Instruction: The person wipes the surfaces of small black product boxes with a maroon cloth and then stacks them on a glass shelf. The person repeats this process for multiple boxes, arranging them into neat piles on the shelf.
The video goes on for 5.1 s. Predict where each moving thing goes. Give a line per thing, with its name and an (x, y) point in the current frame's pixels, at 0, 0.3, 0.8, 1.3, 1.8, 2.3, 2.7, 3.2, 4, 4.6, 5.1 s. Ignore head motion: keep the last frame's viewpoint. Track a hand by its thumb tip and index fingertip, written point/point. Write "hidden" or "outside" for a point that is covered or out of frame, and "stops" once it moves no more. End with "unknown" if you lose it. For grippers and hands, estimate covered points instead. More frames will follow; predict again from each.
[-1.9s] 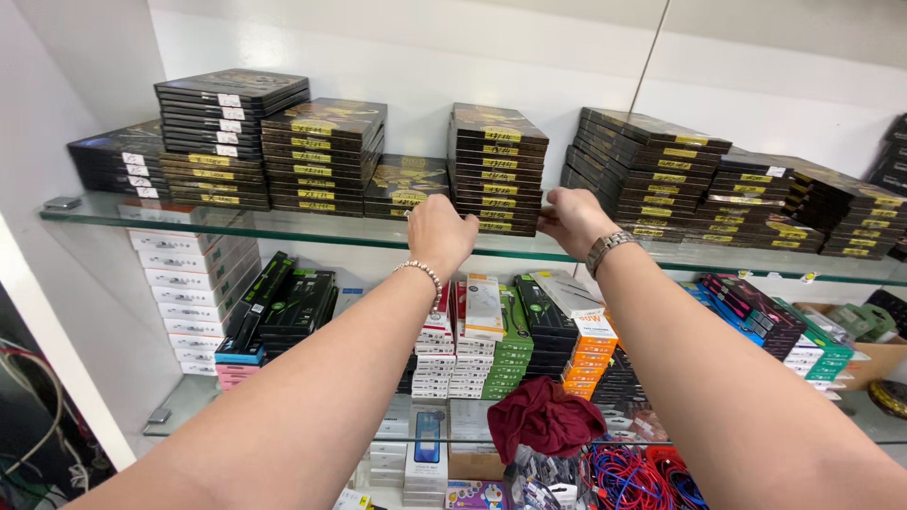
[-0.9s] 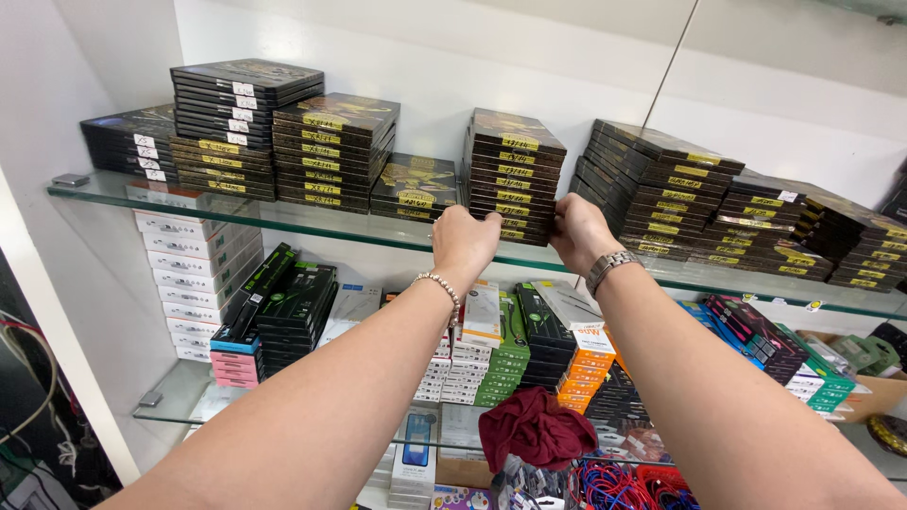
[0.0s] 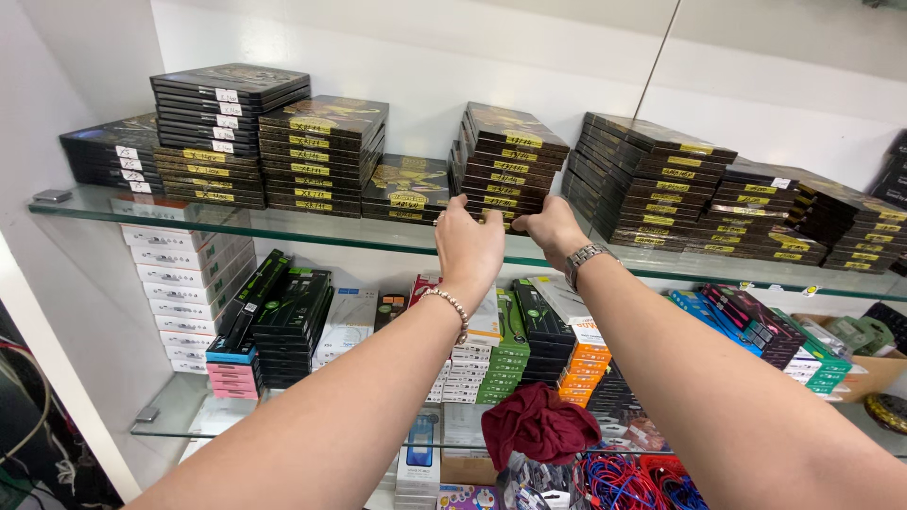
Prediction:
small bunch of black screen protector boxes: hidden hidden hidden hidden hidden outside outside outside outside outside (694, 462)
left hand: (491, 208)/(467, 200) (471, 171)/(441, 140) (468, 152)/(449, 146) (458, 140)/(451, 136) (465, 163)/(440, 141) (494, 316)/(507, 340) (469, 438)/(470, 452) outside outside (565, 459)/(581, 467) (611, 357)/(617, 379)
right hand: (515, 223)/(519, 211) (575, 144)/(559, 157) (556, 131)/(526, 148) (564, 145)/(516, 168) (567, 153)/(556, 162) (557, 306)/(535, 317) (518, 446)/(505, 456) outside outside (675, 508)/(655, 508) (775, 409)/(754, 418)

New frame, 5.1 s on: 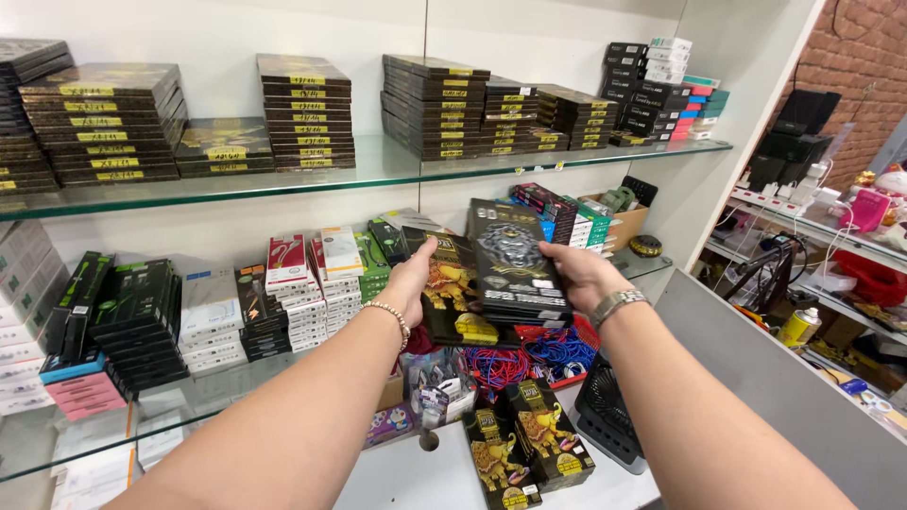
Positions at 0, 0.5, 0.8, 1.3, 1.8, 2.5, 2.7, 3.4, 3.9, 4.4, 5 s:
small bunch of black screen protector boxes: (489, 276) (470, 236) (460, 190) (358, 55) (300, 25) (305, 37) (304, 36) (303, 42) (296, 36) stops
left hand: (436, 238)/(447, 258) (448, 202)/(459, 213) (438, 152)/(439, 170) (342, 68)/(338, 77) (261, 23)/(275, 46) (268, 9)/(267, 20) (270, 12)/(275, 31) (292, 34)/(266, 29) (319, 86)/(294, 60) (424, 174)/(428, 184) (507, 273)/(506, 280)
right hand: (542, 243)/(535, 256) (490, 205)/(489, 220) (485, 192)/(469, 208) (408, 82)/(403, 87) (340, 22)/(336, 33) (345, 29)/(346, 63) (348, 32)/(346, 51) (345, 43)/(345, 43) (388, 81)/(386, 93) (452, 160)/(436, 168) (525, 267)/(512, 273)

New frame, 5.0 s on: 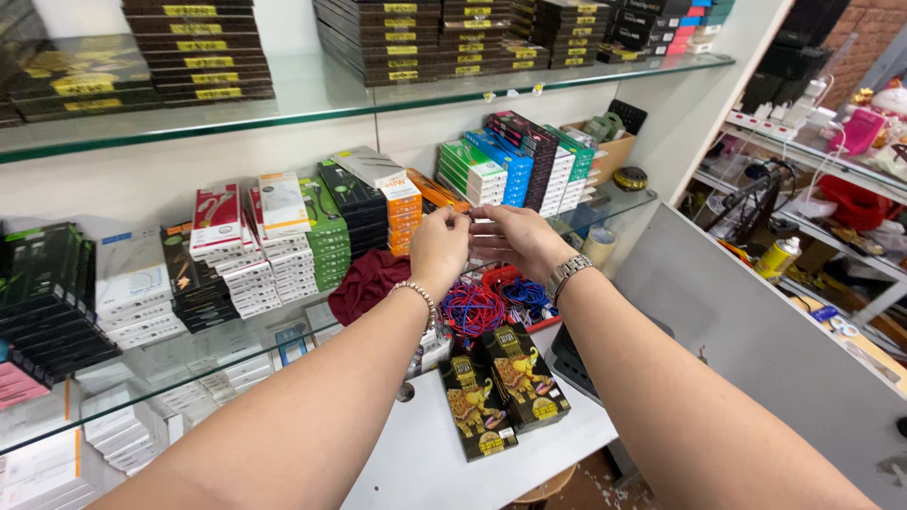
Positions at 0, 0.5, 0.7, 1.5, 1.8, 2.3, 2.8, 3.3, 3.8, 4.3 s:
thin pair of black elephant-print boxes: (476, 407) (476, 407) (476, 407) (465, 384) (483, 349) (500, 271) (497, 166) (352, 90) (325, 87) (316, 85)
left hand: (464, 216)/(465, 224) (472, 313)/(458, 314) (462, 359)/(455, 372) (447, 388)/(448, 393) (454, 351)/(462, 353) (462, 264)/(466, 267) (449, 169)/(455, 177) (322, 134)/(345, 141) (288, 124)/(312, 130) (275, 87)/(273, 103)
right hand: (484, 208)/(471, 216) (509, 321)/(501, 331) (501, 365)/(499, 376) (500, 396)/(498, 406) (506, 332)/(503, 348) (534, 259)/(526, 267) (548, 153)/(533, 169) (401, 79)/(395, 82) (373, 57)/(366, 60) (362, 60)/(366, 80)

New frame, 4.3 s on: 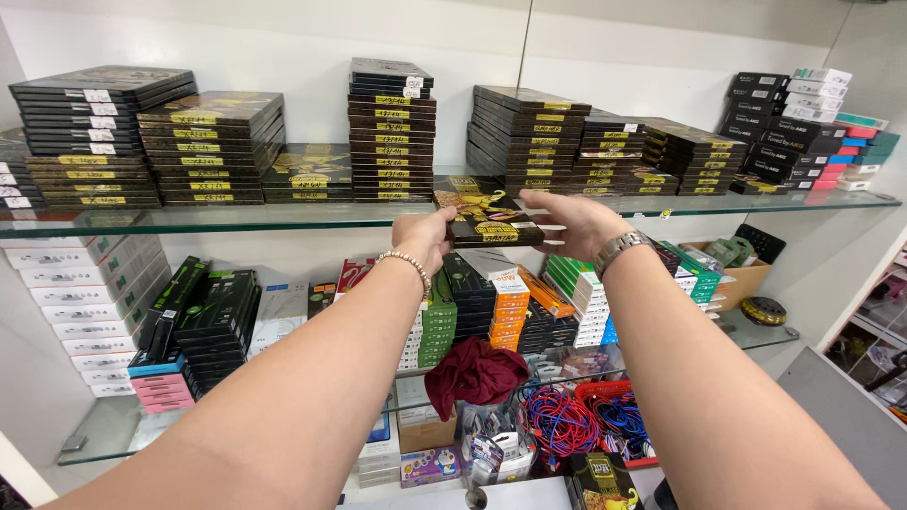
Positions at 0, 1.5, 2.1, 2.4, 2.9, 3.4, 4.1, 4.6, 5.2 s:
thin pair of black elephant-print boxes: (485, 213) (469, 178) stops
left hand: (453, 209)/(447, 219) (483, 214)/(473, 203) (529, 198)/(528, 201) (521, 197)/(525, 199) (533, 202)/(534, 201) (541, 204)/(540, 199) (515, 202)/(508, 202) (518, 197)/(507, 194) (507, 212)/(486, 190)
right hand: (527, 200)/(525, 211) (501, 208)/(498, 201) (587, 194)/(579, 192) (583, 185)/(576, 189) (578, 186)/(572, 188) (575, 191)/(571, 190) (568, 195)/(565, 197) (574, 203)/(578, 189) (520, 197)/(514, 200)

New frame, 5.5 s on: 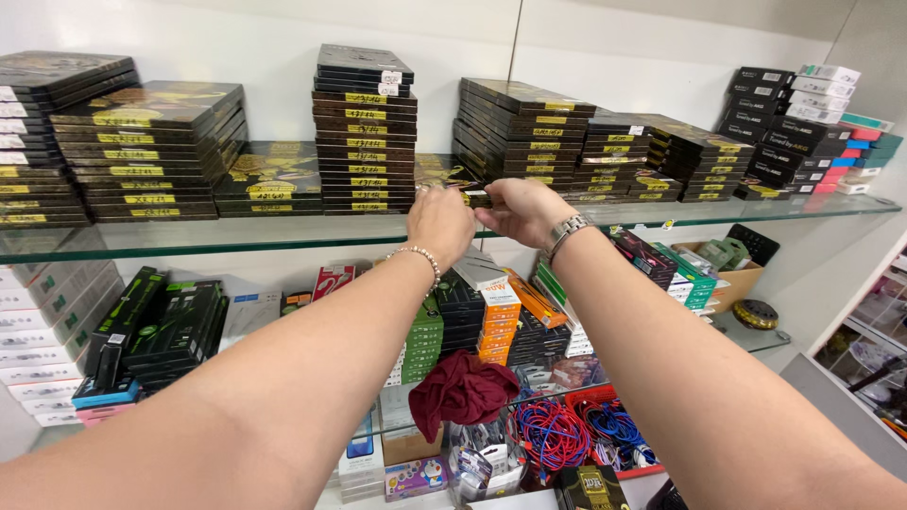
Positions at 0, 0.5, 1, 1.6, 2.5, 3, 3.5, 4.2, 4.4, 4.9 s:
thin pair of black elephant-print boxes: (446, 177) (449, 174) (428, 153) (428, 162) stops
tall stack of black elephant-print boxes: (541, 142) (541, 142) (541, 142) (541, 142) (529, 151) (526, 152) (518, 152) (530, 165) (525, 170) (535, 197)
left hand: (468, 210)/(454, 205) (465, 212)/(452, 194) (431, 210)/(433, 204) (477, 198)/(468, 182) (511, 188)/(502, 195) (511, 182)/(504, 197) (494, 163)/(501, 174) (479, 107)/(501, 142) (494, 98)/(517, 147) (520, 161)/(527, 210)
right hand: (491, 186)/(489, 194) (501, 174)/(492, 185) (428, 165)/(430, 141) (519, 185)/(511, 188) (548, 205)/(546, 205) (546, 195)/(541, 199) (545, 195)/(539, 197) (608, 116)/(570, 173) (591, 103)/(559, 165) (611, 152)/(556, 212)

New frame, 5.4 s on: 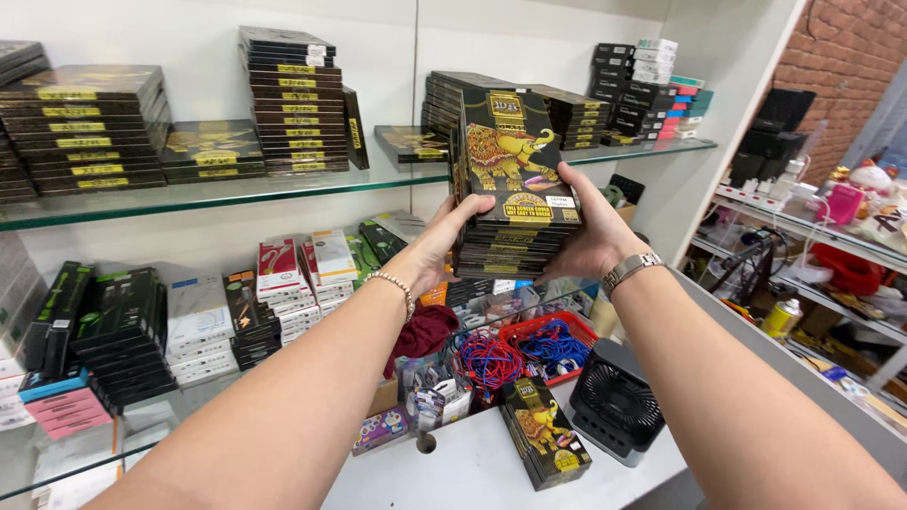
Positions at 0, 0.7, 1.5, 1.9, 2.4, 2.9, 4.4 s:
tall stack of black elephant-print boxes: (512, 187) (580, 318) (499, 413) (485, 434) (495, 464) (514, 471) (534, 472)
left hand: (489, 198)/(481, 196) (551, 318)/(547, 317) (481, 413)/(473, 410) (468, 427)/(460, 430) (467, 455)/(460, 459) (483, 469)/(478, 468) (488, 270)/(479, 269)
right hand: (563, 164)/(518, 194) (621, 299)/(583, 321) (530, 392)/(508, 418) (514, 406)/(495, 431) (507, 427)/(489, 440) (514, 437)/(490, 454) (490, 272)/(491, 282)

